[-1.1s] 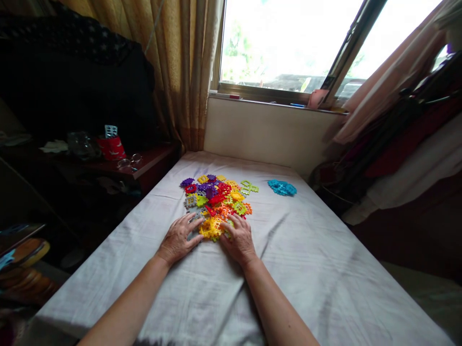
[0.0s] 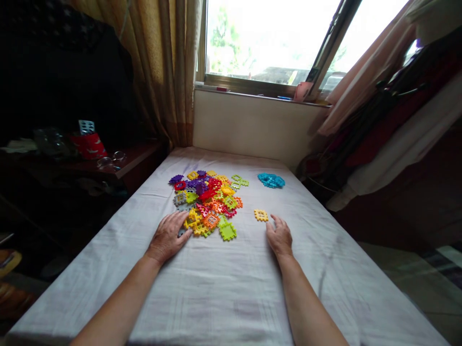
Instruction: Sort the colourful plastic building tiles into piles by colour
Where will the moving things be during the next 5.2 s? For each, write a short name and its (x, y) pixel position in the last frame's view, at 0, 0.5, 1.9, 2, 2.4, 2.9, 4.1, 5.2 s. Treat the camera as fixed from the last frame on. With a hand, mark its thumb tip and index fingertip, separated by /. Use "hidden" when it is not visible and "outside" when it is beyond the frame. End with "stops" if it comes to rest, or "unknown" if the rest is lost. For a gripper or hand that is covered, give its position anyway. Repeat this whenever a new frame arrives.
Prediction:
yellow arch tile: (193, 218) (193, 218) (264, 209) (264, 211) (261, 208) (262, 203) hidden hidden
yellow square tile: (201, 230) (201, 230) (201, 230) (201, 230) (201, 230) (199, 230) (269, 205) hidden
yellow open frame tile: hidden hidden (196, 216) (196, 216) (196, 216) (196, 216) (196, 216) (258, 199)
left hand: (189, 230)/(190, 214) (187, 230)/(188, 214) (183, 203)/(179, 188) (175, 199)/(169, 187) (171, 200)/(166, 191) (173, 201)/(169, 193) (173, 202)/(170, 194) (182, 207)/(181, 199)
right hand: (270, 223)/(270, 215) (268, 223)/(267, 216) (267, 207)/(266, 205) (266, 208)/(267, 205) (260, 212)/(260, 206) (196, 236)/(199, 232) (278, 202)/(277, 202) (264, 197)/(263, 196)

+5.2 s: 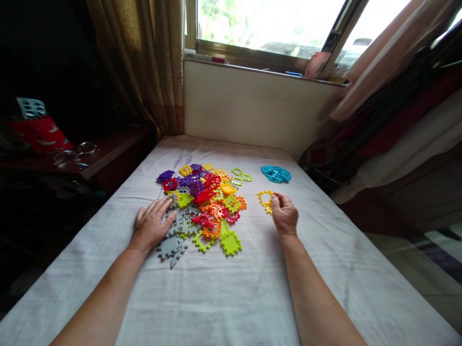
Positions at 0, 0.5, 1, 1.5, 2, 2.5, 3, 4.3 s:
yellow window tile: hidden (173, 203) (172, 208) (186, 209) (257, 191) (279, 204) (279, 204) hidden
orange window tile: (212, 229) (212, 229) (212, 229) (212, 229) (212, 229) (212, 229) (202, 231) (199, 231)
left hand: (172, 212)/(172, 200) (164, 208)/(163, 213) (173, 213)/(173, 209) (176, 209)/(177, 208) (199, 230)/(202, 213) (192, 225)/(192, 223) (179, 218)/(182, 211) (183, 220)/(183, 208)
right hand: (272, 196)/(270, 195) (282, 203)/(282, 200) (282, 204)/(279, 200) (232, 206)/(227, 201) (261, 193)/(259, 190) (289, 201)/(289, 202) (211, 222)/(209, 211) (205, 212)/(200, 213)

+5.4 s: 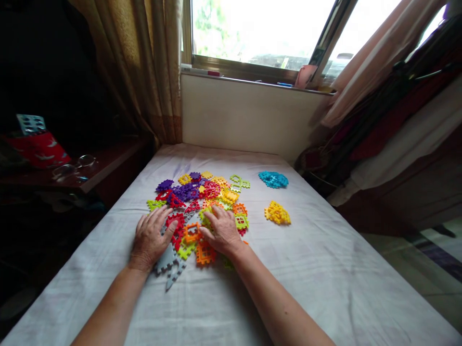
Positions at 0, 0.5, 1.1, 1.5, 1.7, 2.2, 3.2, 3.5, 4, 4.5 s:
solid yellow square tile: (230, 196) (232, 196) (277, 209) (269, 209) (278, 203) (291, 205) hidden hidden hidden hidden
left hand: (175, 223)/(172, 211) (188, 233)/(189, 224) (188, 233)/(188, 224) (188, 233)/(188, 224) (188, 233)/(188, 225) (188, 233)/(188, 224) (187, 233)/(187, 224) (187, 233)/(187, 224) (185, 230)/(185, 214) (183, 234)/(187, 224)
right hand: (202, 227)/(204, 212) (236, 202)/(235, 200) (287, 201)/(282, 200) (260, 211)/(263, 203) (273, 204)/(275, 200) (234, 200)/(233, 196) (288, 196)/(288, 193) (225, 192)/(227, 185) (201, 213)/(199, 201) (210, 211)/(205, 203)

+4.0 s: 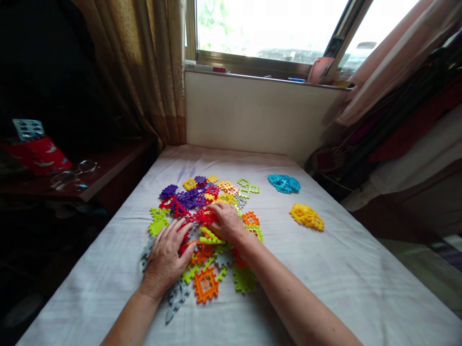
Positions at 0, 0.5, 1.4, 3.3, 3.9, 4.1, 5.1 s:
yellow grid tile: hidden (209, 216) (303, 216) hidden hidden hidden hidden
yellow triangular tile: hidden hidden (210, 217) (296, 208) hidden hidden hidden
yellow cut-out tile: (227, 199) (227, 199) (227, 199) (227, 199) (225, 195) (237, 191) (310, 213)
left hand: (191, 243)/(191, 224) (189, 247)/(193, 235) (189, 246)/(188, 224) (198, 252)/(192, 238) (198, 251)/(192, 238) stops
right hand: (207, 222)/(205, 208) (218, 220)/(212, 211) (312, 218)/(307, 215) (290, 201)/(284, 200) (228, 198)/(227, 191) (243, 192)/(241, 186) (267, 194)/(263, 192)

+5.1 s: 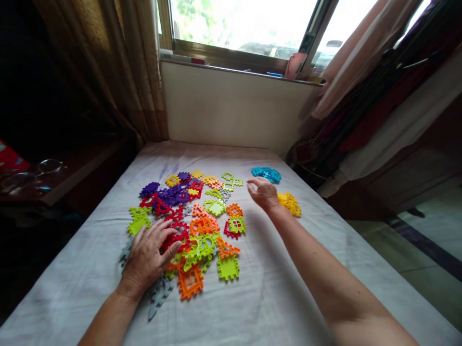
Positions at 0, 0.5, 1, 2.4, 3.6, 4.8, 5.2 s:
yellow perforated tile: (209, 180) (209, 180) (209, 180) (209, 180) (209, 180) (210, 180) (209, 194)
right hand: (249, 186)/(246, 185) (192, 198)/(193, 196) (203, 198)/(205, 202) (272, 189)/(269, 187) (264, 194)/(268, 191) (211, 185)/(213, 176) (219, 195)/(215, 184)

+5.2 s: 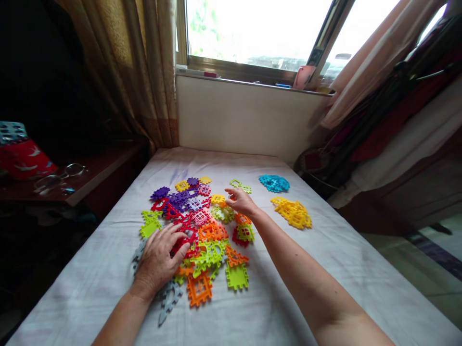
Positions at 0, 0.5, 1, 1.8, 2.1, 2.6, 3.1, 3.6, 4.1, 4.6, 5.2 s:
yellow perforated tile: (218, 200) (217, 200) (277, 205) hidden hidden hidden hidden hidden hidden hidden hidden
flat solid yellow tile: (205, 180) (205, 180) (205, 180) (203, 181) (208, 183) (241, 187) (281, 203) (280, 214) (280, 214) hidden hidden
yellow square frame tile: (182, 186) (182, 186) (182, 186) (182, 186) (182, 186) (182, 186) (182, 186) (182, 186) (196, 180) (285, 209) hidden
left hand: (187, 245)/(185, 240) (187, 245)/(185, 240) (187, 245)/(185, 240) (186, 245)/(185, 240) (185, 245)/(185, 240) (186, 245)/(184, 240) (187, 244)/(184, 239) (184, 244)/(185, 240) (185, 244)/(186, 241) (185, 244)/(185, 243) (166, 267)/(163, 241)
right hand: (228, 201)/(224, 190) (215, 203)/(217, 196) (276, 210)/(278, 203) (209, 186)/(200, 179) (210, 189)/(211, 185) (239, 192)/(247, 189) (276, 206)/(282, 197) (188, 189)/(183, 182) (195, 188)/(196, 178) (278, 216)/(280, 208) (220, 289)/(219, 244)

